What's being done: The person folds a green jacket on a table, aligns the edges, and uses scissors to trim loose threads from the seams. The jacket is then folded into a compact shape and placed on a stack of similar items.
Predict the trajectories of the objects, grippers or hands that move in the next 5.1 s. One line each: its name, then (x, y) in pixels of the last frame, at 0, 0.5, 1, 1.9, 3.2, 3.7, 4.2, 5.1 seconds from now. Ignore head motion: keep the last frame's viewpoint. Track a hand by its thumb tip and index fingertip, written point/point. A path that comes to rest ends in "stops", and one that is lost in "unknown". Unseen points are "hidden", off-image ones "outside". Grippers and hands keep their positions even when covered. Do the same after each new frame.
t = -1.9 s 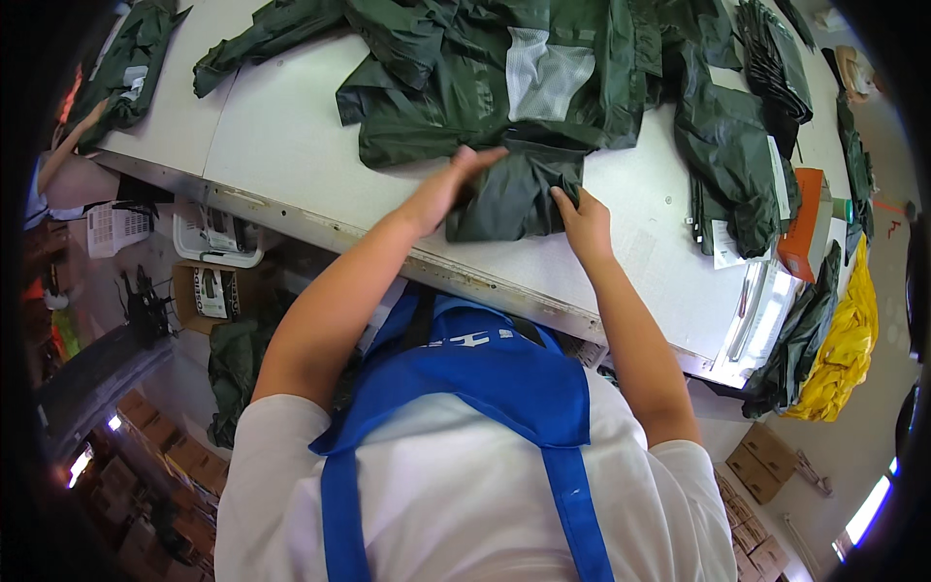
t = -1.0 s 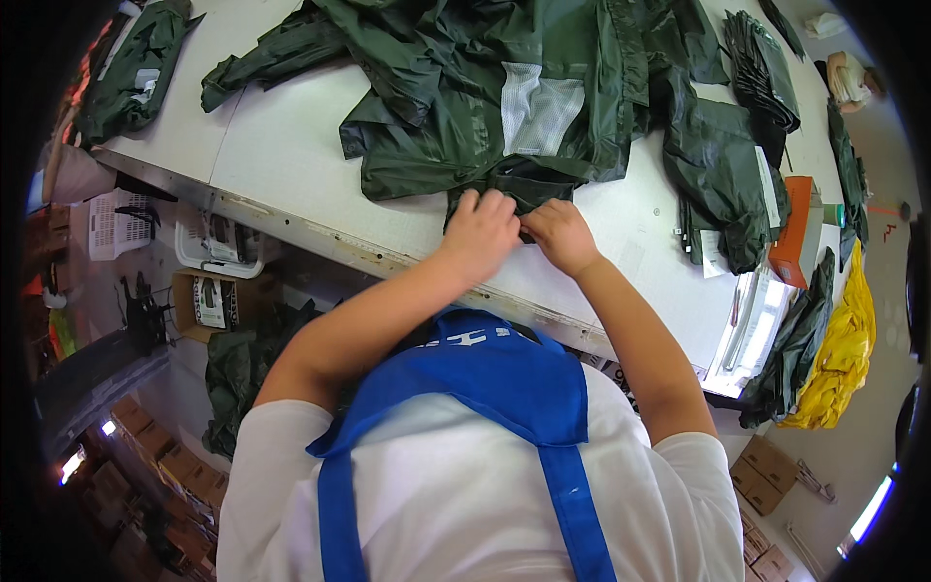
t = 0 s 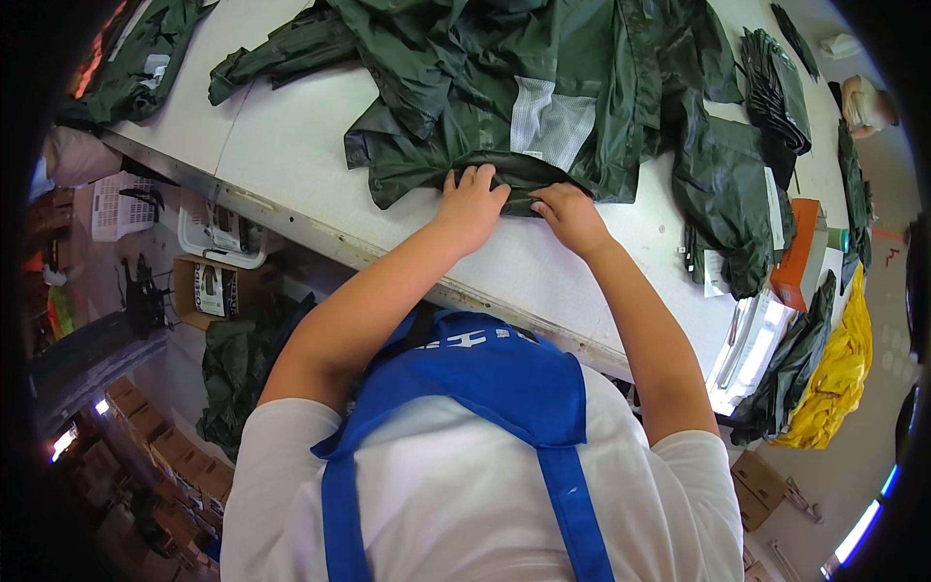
green rain jacket: (506, 93) (503, 88) (502, 91) (509, 110) (559, 135) (556, 130) (530, 138) (601, 162)
left hand: (498, 213)/(499, 190) (493, 185)/(489, 163) (445, 185)/(469, 156) (534, 228)/(535, 216) (350, 196)/(348, 186) (515, 247)/(557, 217) (517, 266)/(545, 237) (669, 259)/(698, 256)
right hand: (535, 208)/(536, 196) (539, 187)/(551, 173) (535, 202)/(540, 176) (584, 224)/(581, 202) (608, 270)/(621, 259) (723, 331)/(728, 332) (755, 299)/(750, 304) (724, 329)/(707, 326)

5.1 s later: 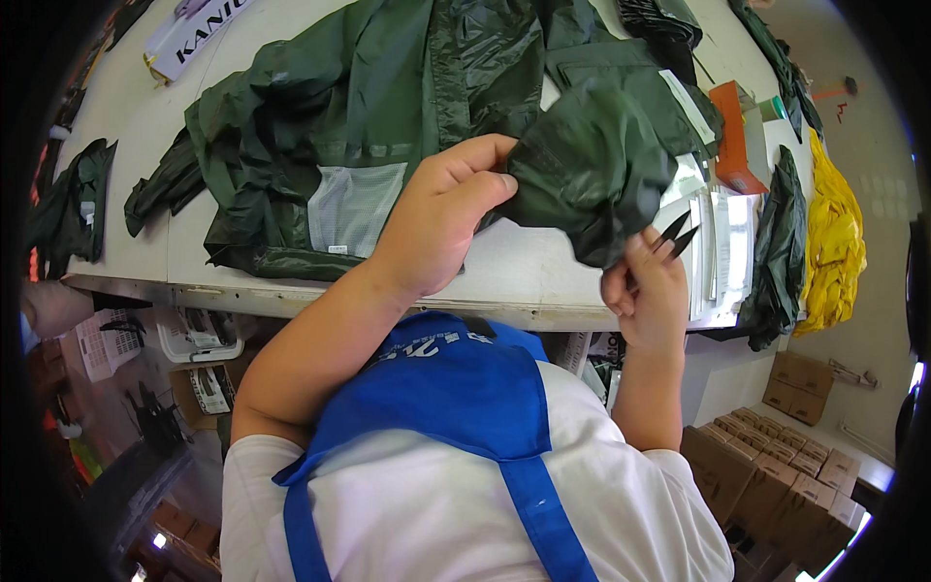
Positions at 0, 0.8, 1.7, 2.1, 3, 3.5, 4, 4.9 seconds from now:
green rain jacket: (415, 131) (381, 161) (381, 168) (375, 170) (377, 164) (377, 165) (379, 163) (373, 170)
small thread snips: (671, 239) (601, 242) (581, 368) (581, 250) (528, 272) (523, 274) (614, 245) (534, 267)
left hand: (513, 182)/(549, 166) (463, 235)/(476, 240) (457, 258)/(472, 256) (467, 293)/(476, 272) (470, 272)/(474, 245) (476, 269)/(478, 248) (456, 264)/(466, 238) (460, 271)/(462, 236)
right hand: (642, 231)/(624, 236) (539, 245)/(545, 232) (567, 415)/(543, 336) (572, 275)/(579, 238) (544, 290)/(542, 248) (536, 291)/(536, 252) (557, 256)/(558, 244) (529, 290)/(537, 251)

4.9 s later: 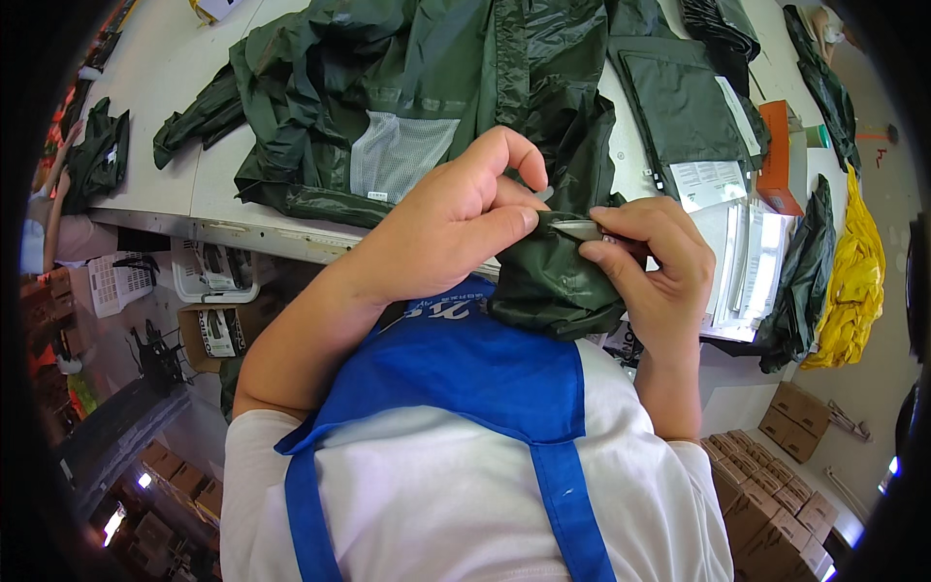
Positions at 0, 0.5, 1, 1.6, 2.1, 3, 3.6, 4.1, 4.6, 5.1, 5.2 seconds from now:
green rain jacket: (448, 105) (449, 98) (453, 96) (457, 95) (461, 94) (463, 95) (454, 96) (447, 97) (427, 96) (451, 88) (456, 87)
small thread snips: (594, 233) (611, 239) (678, 208) (739, 208) (663, 129) (622, 222) (626, 302) (604, 245) (615, 276) hidden hidden
left hand: (523, 222)/(530, 186) (526, 227)/(532, 186) (534, 252)/(543, 197) (513, 228)/(521, 231) (551, 222)/(579, 192) (541, 235)/(548, 177) (507, 216)/(526, 209) (511, 234)/(516, 230) (519, 262)/(520, 211) (382, 191)/(364, 157) (438, 220)/(438, 180)
right hand: (587, 254)/(603, 215) (604, 261)/(620, 221) (612, 231)/(623, 172) (685, 192)/(678, 196) (648, 153)/(656, 125) (591, 238)/(604, 197) (603, 262)/(615, 253) (595, 266)/(612, 228) (624, 275)/(623, 251) (632, 200)/(616, 198) (504, 237)/(500, 230)

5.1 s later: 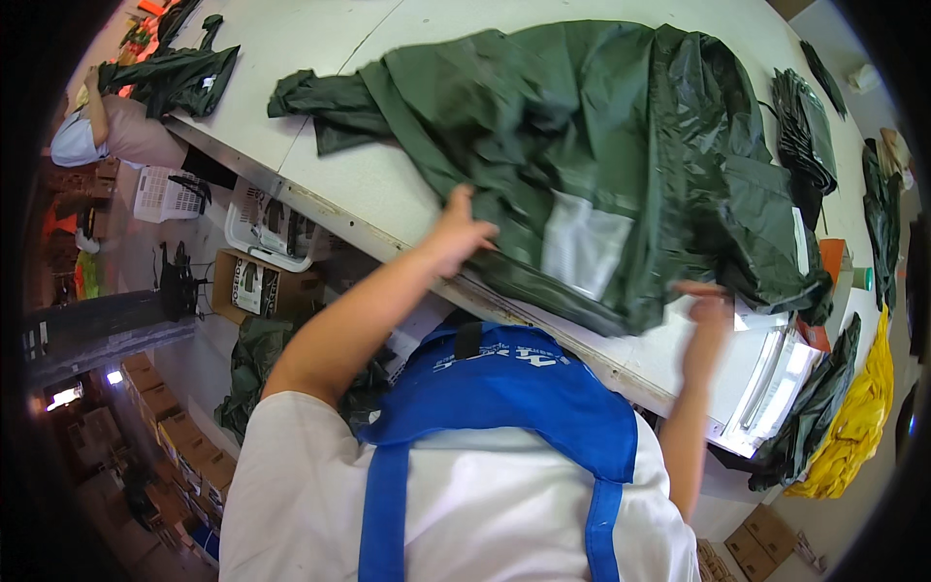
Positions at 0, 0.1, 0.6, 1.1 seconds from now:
green rain jacket: (582, 160) (592, 164) (583, 190) (635, 166)
left hand: (492, 231)/(481, 191) (539, 279)/(546, 240) (375, 184)/(375, 162) outside
right hand: (705, 314)/(692, 309) (592, 313)/(588, 306) (739, 329)/(730, 329) (780, 379)/(775, 378)

